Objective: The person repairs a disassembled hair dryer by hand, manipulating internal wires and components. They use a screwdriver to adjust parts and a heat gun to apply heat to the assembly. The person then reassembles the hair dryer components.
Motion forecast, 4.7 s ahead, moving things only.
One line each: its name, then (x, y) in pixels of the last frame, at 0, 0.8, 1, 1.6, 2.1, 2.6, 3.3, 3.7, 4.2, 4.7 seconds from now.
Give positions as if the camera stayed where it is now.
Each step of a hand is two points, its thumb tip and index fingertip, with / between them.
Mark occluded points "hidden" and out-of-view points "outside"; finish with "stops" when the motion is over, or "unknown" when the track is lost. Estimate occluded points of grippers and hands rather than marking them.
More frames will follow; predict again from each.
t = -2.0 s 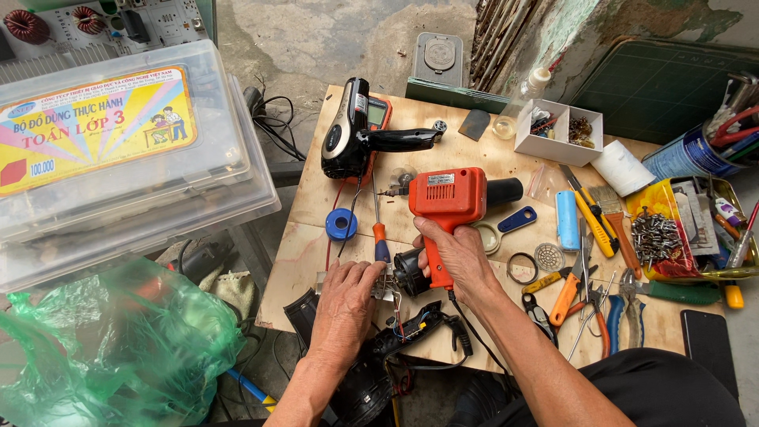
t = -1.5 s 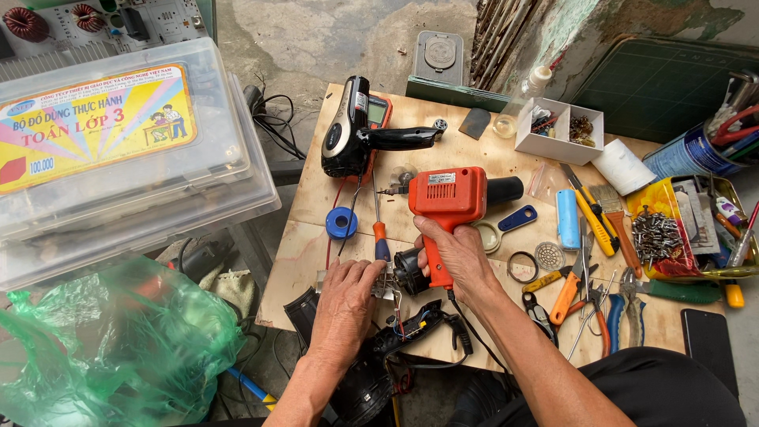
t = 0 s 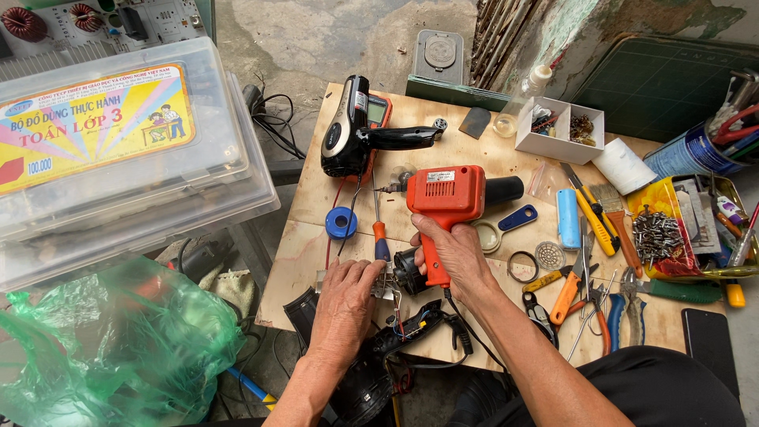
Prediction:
orange soldering gun: (446, 202) (612, 150) (672, 125) (654, 134) (665, 136) (596, 269) (489, 329) (482, 328) stops
right hand: (415, 216)/(413, 224) (561, 159)/(558, 155) (618, 145)/(620, 149) (612, 154)/(618, 159) (614, 151)/(616, 164) (540, 276)/(539, 274) (456, 359)/(474, 310) (451, 356)/(467, 315) (446, 352)/(457, 358) (450, 352)/(461, 321)

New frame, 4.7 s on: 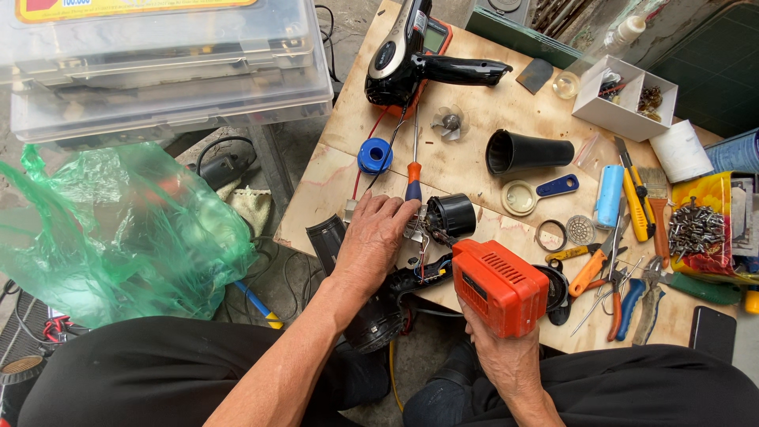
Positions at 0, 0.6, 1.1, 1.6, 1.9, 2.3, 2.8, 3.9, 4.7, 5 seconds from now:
orange soldering gun: (499, 285) (497, 284) (497, 285) (520, 293) (532, 295) (542, 295) (553, 298) (536, 271) (652, 156) (614, 155)
right hand: (465, 305)/(481, 278) (462, 304)/(477, 285) (461, 305)/(470, 318) (487, 312)/(473, 295) (481, 305)/(514, 269) (485, 301)/(511, 270) (492, 306)/(515, 282) (512, 294)/(547, 272) (635, 192)/(681, 174) (604, 187)/(644, 170)

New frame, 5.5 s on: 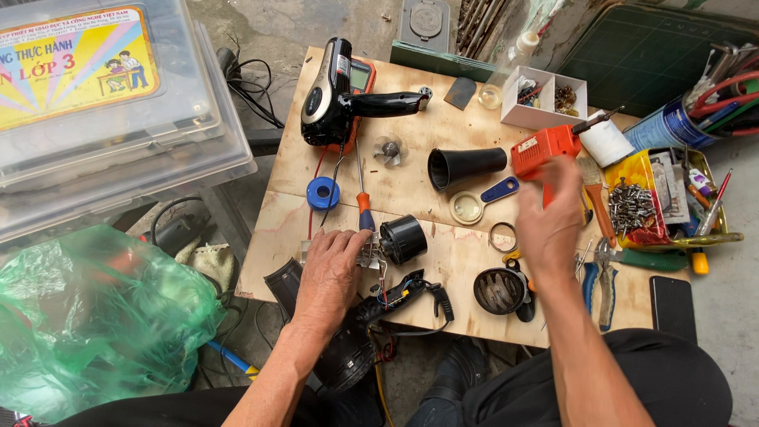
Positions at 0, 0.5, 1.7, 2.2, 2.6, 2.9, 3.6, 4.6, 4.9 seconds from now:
right hand: (526, 194)/(552, 162) (415, 262)/(427, 208) (419, 264)/(412, 206) (420, 264)/(412, 208) (419, 262)/(409, 209) (418, 261)/(410, 207) (417, 268)/(411, 215) (401, 274)/(408, 222) (401, 273)/(409, 222)

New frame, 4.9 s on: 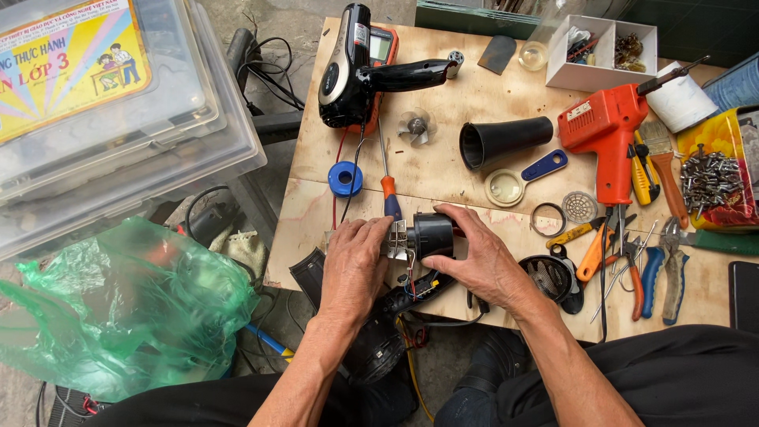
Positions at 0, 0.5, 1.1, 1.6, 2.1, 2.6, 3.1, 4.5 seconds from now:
left hand: (383, 261)/(389, 218) (376, 262)/(391, 224) (381, 260)/(384, 224) (380, 257)/(386, 224) (382, 263)/(380, 226) (391, 254)/(390, 218) (372, 256)/(343, 244) (386, 224)/(368, 230)
right hand: (426, 263)/(435, 207) (432, 271)/(439, 213) (431, 266)/(443, 209) (436, 263)/(449, 209) (433, 267)/(445, 209) (436, 266)/(454, 198) (435, 260)/(450, 210) (434, 268)/(453, 216)

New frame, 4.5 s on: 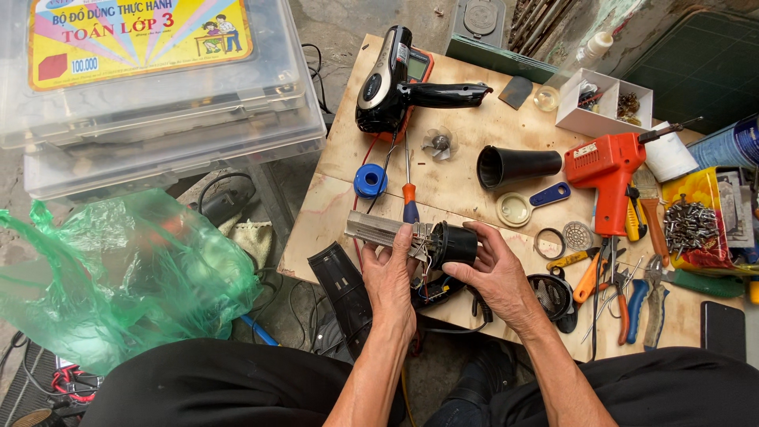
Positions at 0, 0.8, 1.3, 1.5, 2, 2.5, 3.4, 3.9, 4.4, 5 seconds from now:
heating element with black motor housing: (420, 240) (427, 239) (426, 239) (426, 238) (423, 240) (422, 242) (424, 245) (424, 243) (430, 248) (437, 255)
left hand: (417, 220)/(388, 228) (412, 234)/(375, 207) (401, 236)/(383, 211) (402, 235)/(384, 208) (405, 237)/(382, 211) (407, 237)/(385, 217) (417, 235)/(387, 215) (420, 243)/(396, 212) (426, 254)/(410, 222) (448, 271)/(431, 235)
right hand: (445, 272)/(466, 226) (450, 275)/(473, 227) (449, 277)/(479, 224) (448, 277)/(480, 223) (448, 277)/(476, 224) (446, 279)/(470, 230) (450, 275)/(464, 236) (448, 281)/(465, 230) (453, 285)/(467, 228) (459, 292)/(467, 228)

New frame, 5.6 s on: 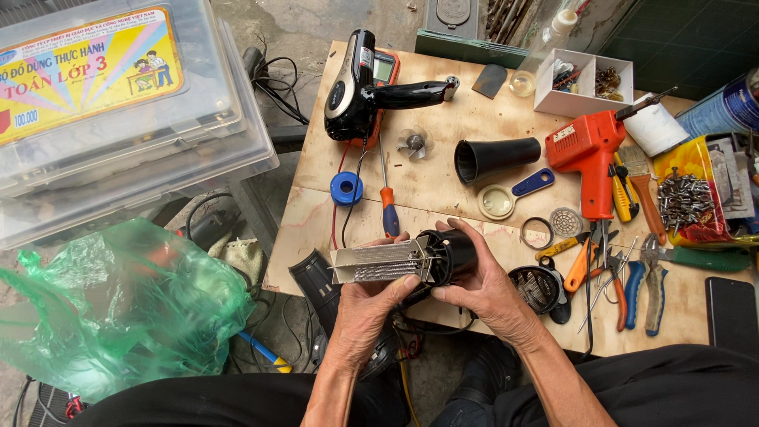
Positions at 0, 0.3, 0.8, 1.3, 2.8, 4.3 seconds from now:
heating element with black motor housing: (413, 259) (420, 245) (407, 249) (404, 245) (393, 251) (378, 264)
black hair dryer half shell with wired handle: (332, 311) (336, 277) (337, 271) (333, 263) (336, 274) (341, 228)
left hand: (413, 277)/(397, 240) (420, 264)/(406, 221) (403, 264)/(397, 227) (371, 240)/(392, 220) (369, 239)/(376, 226) (350, 237)/(361, 237)
right hand: (435, 292)/(448, 220) (440, 282)/(462, 209) (429, 286)/(463, 214) (421, 285)/(457, 218) (409, 287)/(454, 231) (398, 306)/(430, 254)

